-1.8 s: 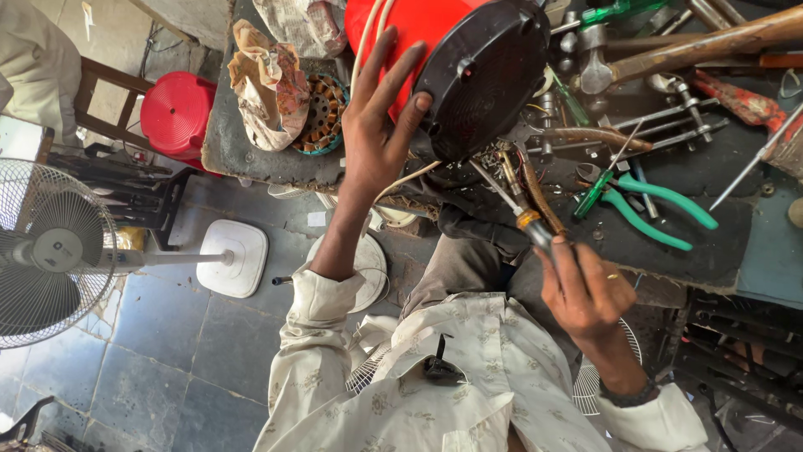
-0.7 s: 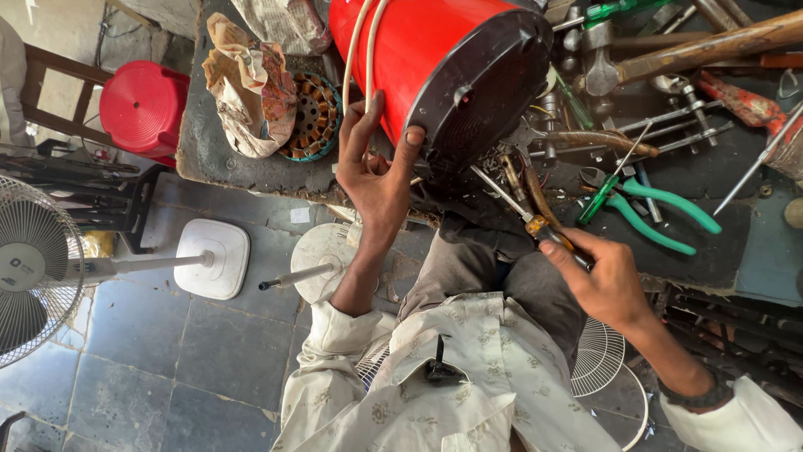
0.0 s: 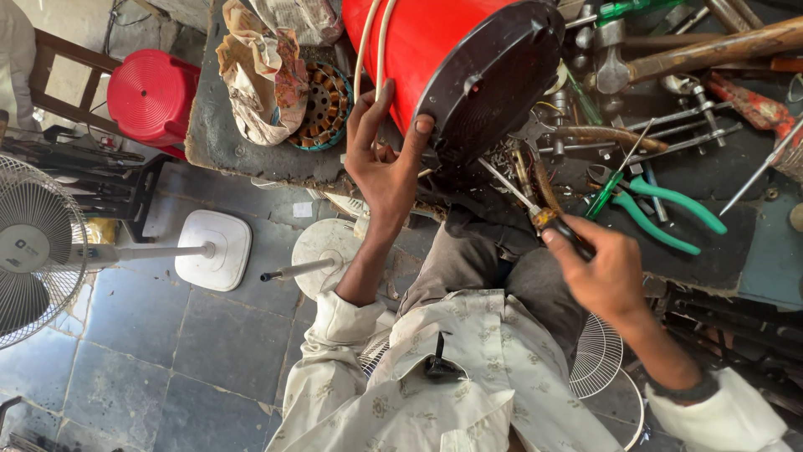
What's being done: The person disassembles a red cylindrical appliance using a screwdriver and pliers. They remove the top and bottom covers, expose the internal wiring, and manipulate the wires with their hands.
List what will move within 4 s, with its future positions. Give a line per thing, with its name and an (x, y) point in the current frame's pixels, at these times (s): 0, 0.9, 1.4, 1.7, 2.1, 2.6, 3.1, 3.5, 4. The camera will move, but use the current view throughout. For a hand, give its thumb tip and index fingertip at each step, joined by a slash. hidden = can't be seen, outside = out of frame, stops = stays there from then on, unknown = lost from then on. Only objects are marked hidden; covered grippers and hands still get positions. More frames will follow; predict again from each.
black round vented cover: (493, 83) (491, 82) (483, 89) (483, 84) (483, 87) (480, 83) stops
screwdriver with black and orange handle: (543, 218) (543, 212) (540, 216) (540, 212) (540, 214) (539, 212) (537, 203) stops
left hand: (425, 121)/(387, 87) (417, 118)/(382, 87) (414, 128)/(378, 96) (412, 124)/(377, 94) (410, 128)/(377, 97) (408, 125)/(376, 94) (402, 117)/(371, 89) stops
right hand: (549, 231)/(556, 218) (544, 230)/(558, 204) (548, 229)/(544, 213) (544, 228)/(553, 201) (542, 229)/(542, 202) (552, 221)/(542, 209) (542, 216)/(549, 186) (543, 222)/(532, 192) (536, 221)/(551, 215)

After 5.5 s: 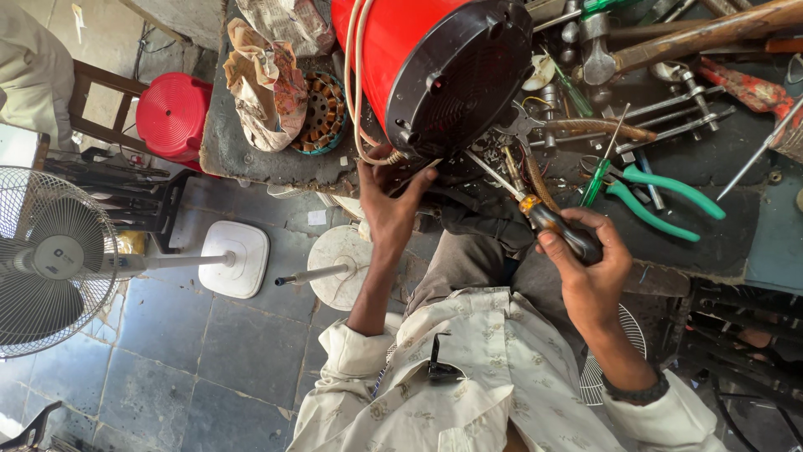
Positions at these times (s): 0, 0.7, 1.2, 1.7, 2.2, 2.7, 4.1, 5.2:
red cylindrical appliance body: (401, 44) (400, 29) (399, 23) (402, 27) (401, 30) stops
left hand: (429, 171)/(388, 151) (430, 156)/(389, 158) (441, 161)/(386, 141) (439, 154)/(392, 147) (408, 150)/(396, 150) (393, 146)/(397, 149) (388, 155)/(396, 149) (390, 156)/(396, 148)
right hand: (546, 233)/(561, 214) (548, 225)/(550, 210) (558, 219)/(551, 210) (561, 221)/(551, 214) (564, 230)/(556, 222) (556, 226)/(551, 224) (540, 230)/(554, 219) (534, 231)/(553, 213)

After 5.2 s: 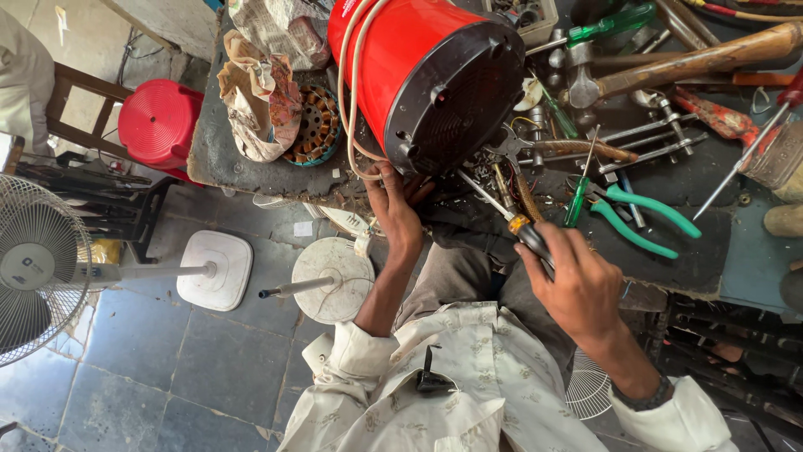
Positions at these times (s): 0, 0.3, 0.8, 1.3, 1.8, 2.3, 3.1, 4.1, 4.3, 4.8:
left hand: (383, 170)/(388, 162) (384, 171)/(390, 164) (385, 171)/(390, 166) (383, 171)/(389, 167) (384, 169)/(388, 163) (386, 175)/(383, 163) (392, 182)/(376, 161) (407, 183)/(371, 160) stops
right hand: (523, 247)/(540, 230) (526, 250)/(538, 239) (528, 247)/(541, 229) (525, 242)/(546, 230) (517, 244)/(539, 225) (521, 240)/(537, 223) (520, 247)/(536, 227) (551, 254)/(575, 239) (558, 248)/(568, 237) (560, 252)/(581, 228)

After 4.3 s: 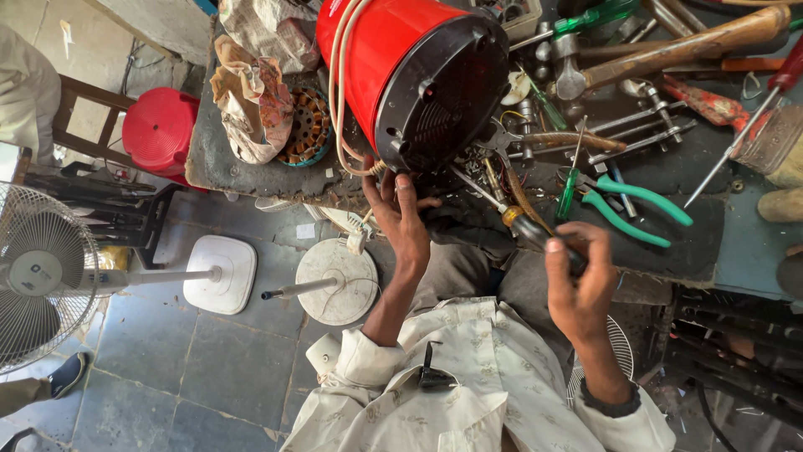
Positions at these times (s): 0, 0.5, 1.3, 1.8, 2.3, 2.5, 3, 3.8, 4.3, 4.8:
red cylindrical appliance body: (385, 48) (386, 47) (380, 49) (385, 54) (426, 77) stops
black round vented cover: (444, 95) (445, 95) (442, 92) (450, 94) (460, 99) (473, 98) (479, 98) (349, 63) (343, 90) (327, 106)
screwdriver with black and orange handle: (512, 215) (518, 210) (509, 214) (523, 217) (536, 222) (552, 223) (672, 246) (726, 186) (707, 148) (707, 148)
left hand: (402, 178)/(365, 157) (399, 174)/(363, 155) (368, 160)/(367, 144) (378, 163)/(374, 148) (445, 186)/(412, 171) (455, 185)/(445, 177) (428, 176)/(425, 170) (282, 183)/(280, 160) (277, 201)/(276, 182) (270, 215)/(272, 195)
right hand: (555, 240)/(566, 228) (557, 244)/(578, 219) (536, 245)/(561, 219) (560, 236)/(563, 231) (590, 239)/(586, 236) (614, 240)/(607, 238) (784, 290)/(762, 289) (746, 227)/(756, 218) (665, 205)/(674, 197) (539, 238)/(564, 244)

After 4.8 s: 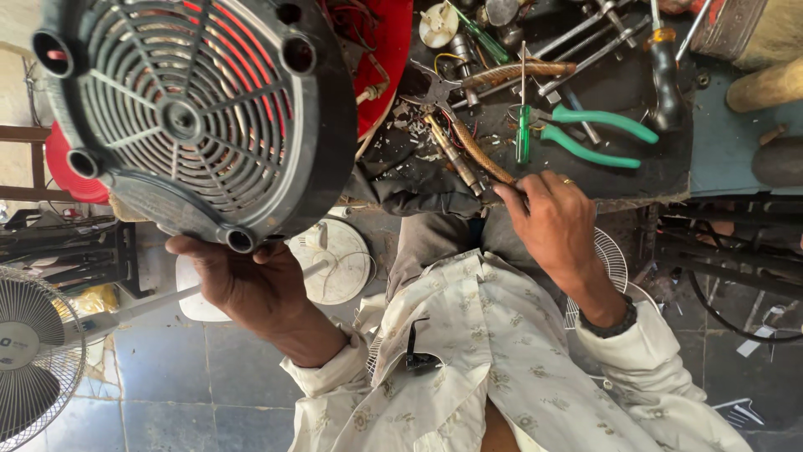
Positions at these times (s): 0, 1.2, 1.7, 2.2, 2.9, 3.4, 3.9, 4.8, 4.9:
black round vented cover: (191, 118) (248, 103) (439, 81) (632, 38) (647, 52) stops
small green tester screwdriver: (523, 109) (523, 109) (523, 109) (523, 109) (523, 109) (477, 132) (437, 155) stops
pliers with worn brown handles: (462, 102) (462, 102) (462, 102) (462, 102) (463, 99) (450, 115) (462, 117) (428, 125) (428, 125)
small silver screw: hidden hidden hidden hidden (607, 181) (586, 178) (645, 161) (607, 141) (603, 140)
left hand: (188, 254)/(181, 231) (223, 236)/(224, 218) (363, 185)/(369, 161) (566, 89)/(572, 83) (433, 88)/(438, 47) (422, 101)/(422, 83) (407, 82)/(409, 71) (551, 162)/(549, 145) (564, 161)/(560, 146)
right hand: (495, 190)/(523, 191) (496, 191)/(517, 192) (502, 192)/(516, 190) (539, 189)/(553, 186) (610, 184)/(612, 185) (590, 179)/(591, 180) (653, 164)/(649, 165) (610, 146)/(614, 138) (606, 145)/(612, 138)

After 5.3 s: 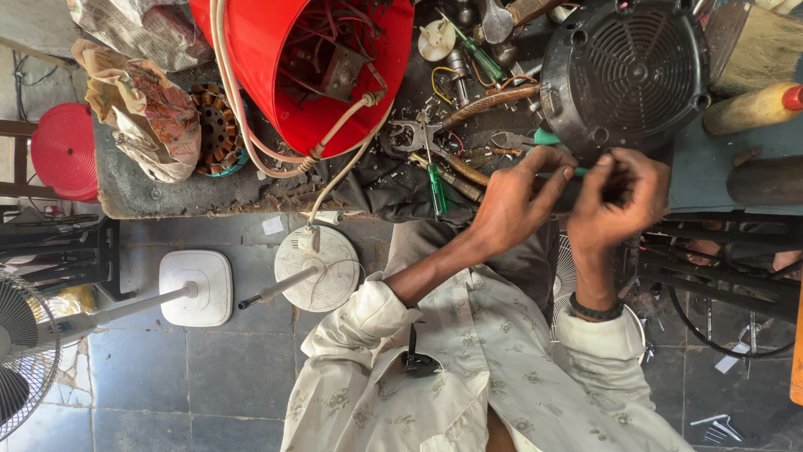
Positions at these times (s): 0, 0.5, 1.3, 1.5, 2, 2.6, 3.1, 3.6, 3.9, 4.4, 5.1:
black round vented cover: (630, 75) (630, 75) (630, 70) (631, 65) (623, 86) (536, 138) (504, 135) (507, 132) (493, 105) (496, 102) (538, 87)
small silver screw: hidden hidden (652, 142) (653, 148) (699, 150) (682, 89) (626, 86) (509, 75) (616, 136) (586, 144) hidden
left hand: (565, 175)/(562, 162) (561, 174)/(575, 176) (590, 116)/(518, 68) (600, 111)/(541, 74) (555, 128)/(543, 100) (444, 187)/(447, 143) (419, 185)/(420, 142) (426, 182)/(427, 141) (418, 170)/(413, 129) (420, 170)/(413, 130) (452, 147)/(454, 108)
right hand: (608, 157)/(617, 151) (572, 186)/(582, 177) (662, 148)/(664, 141) (659, 152)/(656, 146) (703, 150)/(705, 143) (691, 104)/(695, 98) (640, 84)/(637, 79) (532, 75)/(524, 74) (634, 139)/(634, 133) (594, 148)/(595, 144) (644, 124)/(633, 105)

